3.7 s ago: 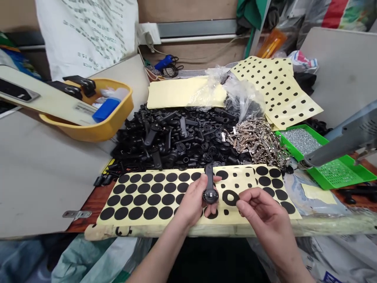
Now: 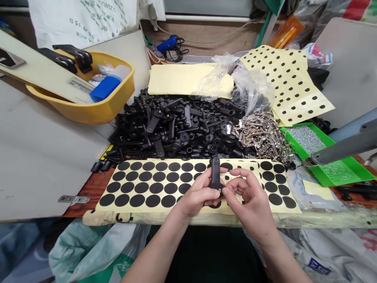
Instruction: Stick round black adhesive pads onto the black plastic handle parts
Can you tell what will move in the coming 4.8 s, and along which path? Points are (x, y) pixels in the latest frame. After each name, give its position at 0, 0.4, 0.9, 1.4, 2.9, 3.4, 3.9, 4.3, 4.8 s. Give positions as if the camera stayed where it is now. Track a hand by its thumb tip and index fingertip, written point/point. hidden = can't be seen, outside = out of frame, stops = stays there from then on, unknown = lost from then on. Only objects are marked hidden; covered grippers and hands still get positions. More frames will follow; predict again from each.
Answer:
black plastic handle: (216, 175) (216, 176) (215, 176) (216, 180) hidden hidden hidden (191, 193) (207, 219)
left hand: (220, 193)/(227, 173) (217, 197)/(226, 172) (217, 199)/(225, 173) (216, 201)/(228, 170) (99, 230)/(99, 227) (158, 137)/(154, 148) (159, 143)/(154, 147) (206, 203)/(201, 198) (196, 219)/(209, 218)
right hand: (224, 187)/(230, 174) (224, 188)/(230, 173) (225, 187)/(230, 175) (224, 190)/(226, 194) unknown

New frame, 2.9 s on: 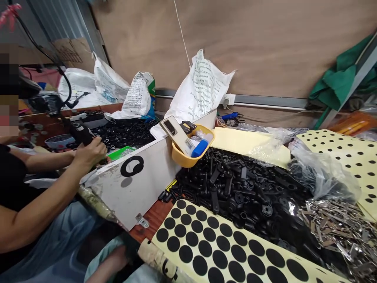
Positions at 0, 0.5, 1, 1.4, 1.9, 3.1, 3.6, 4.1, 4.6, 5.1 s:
left hand: (138, 266)/(138, 261) (222, 191)/(214, 198) (225, 198)/(219, 201) outside outside outside outside outside outside outside

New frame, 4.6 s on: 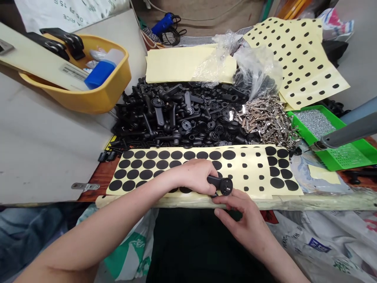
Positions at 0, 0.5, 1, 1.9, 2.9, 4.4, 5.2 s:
black plastic handle: (220, 184) (217, 169) (208, 168) (212, 168) stops
round black adhesive pad: hidden (237, 189) (242, 171) (219, 164) stops
left hand: (212, 191)/(206, 187) (221, 185)/(213, 185) (216, 165)/(214, 167) (220, 169)/(214, 158) stops
right hand: (218, 209)/(212, 203) (244, 202)/(250, 205) (252, 170)/(259, 159) (226, 161)/(236, 150) (223, 160)/(231, 150) stops

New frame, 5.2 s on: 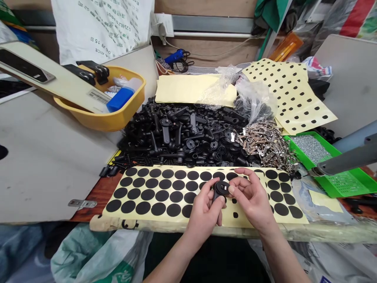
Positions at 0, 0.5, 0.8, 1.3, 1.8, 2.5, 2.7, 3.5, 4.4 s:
round black adhesive pad: (223, 188) (224, 190) (225, 190) (231, 188) (224, 189) stops
right hand: (230, 185)/(235, 173) (231, 187)/(236, 175) (233, 188)/(238, 176) (237, 187)/(243, 175) (232, 187)/(238, 175) stops

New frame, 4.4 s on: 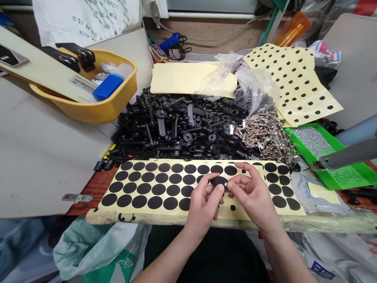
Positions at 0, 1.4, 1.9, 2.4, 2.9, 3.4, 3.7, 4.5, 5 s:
black plastic handle: (216, 187) (214, 190) (213, 199) (213, 197) (210, 197) (214, 195) (215, 196) stops
left hand: (222, 185)/(220, 177) (220, 187)/(218, 178) (215, 187)/(219, 180) (213, 186)/(217, 178) (209, 185)/(217, 179) (214, 188)/(219, 178) stops
right hand: (228, 181)/(235, 167) (221, 184)/(224, 184) (223, 187)/(224, 185) (219, 190)/(221, 184) (223, 187)/(221, 184) (220, 187)/(222, 186) (227, 185)/(224, 186) (221, 181)/(224, 188) (229, 177)/(226, 187)

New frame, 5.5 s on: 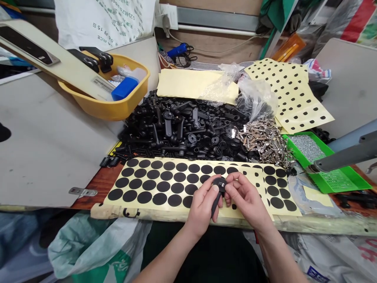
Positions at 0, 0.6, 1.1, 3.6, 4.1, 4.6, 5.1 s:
black plastic handle: hidden hidden hidden hidden hidden (185, 132) (192, 201)
left hand: (217, 184)/(222, 177) (219, 186)/(220, 177) (219, 185)/(221, 177) (91, 217)/(95, 217) unknown

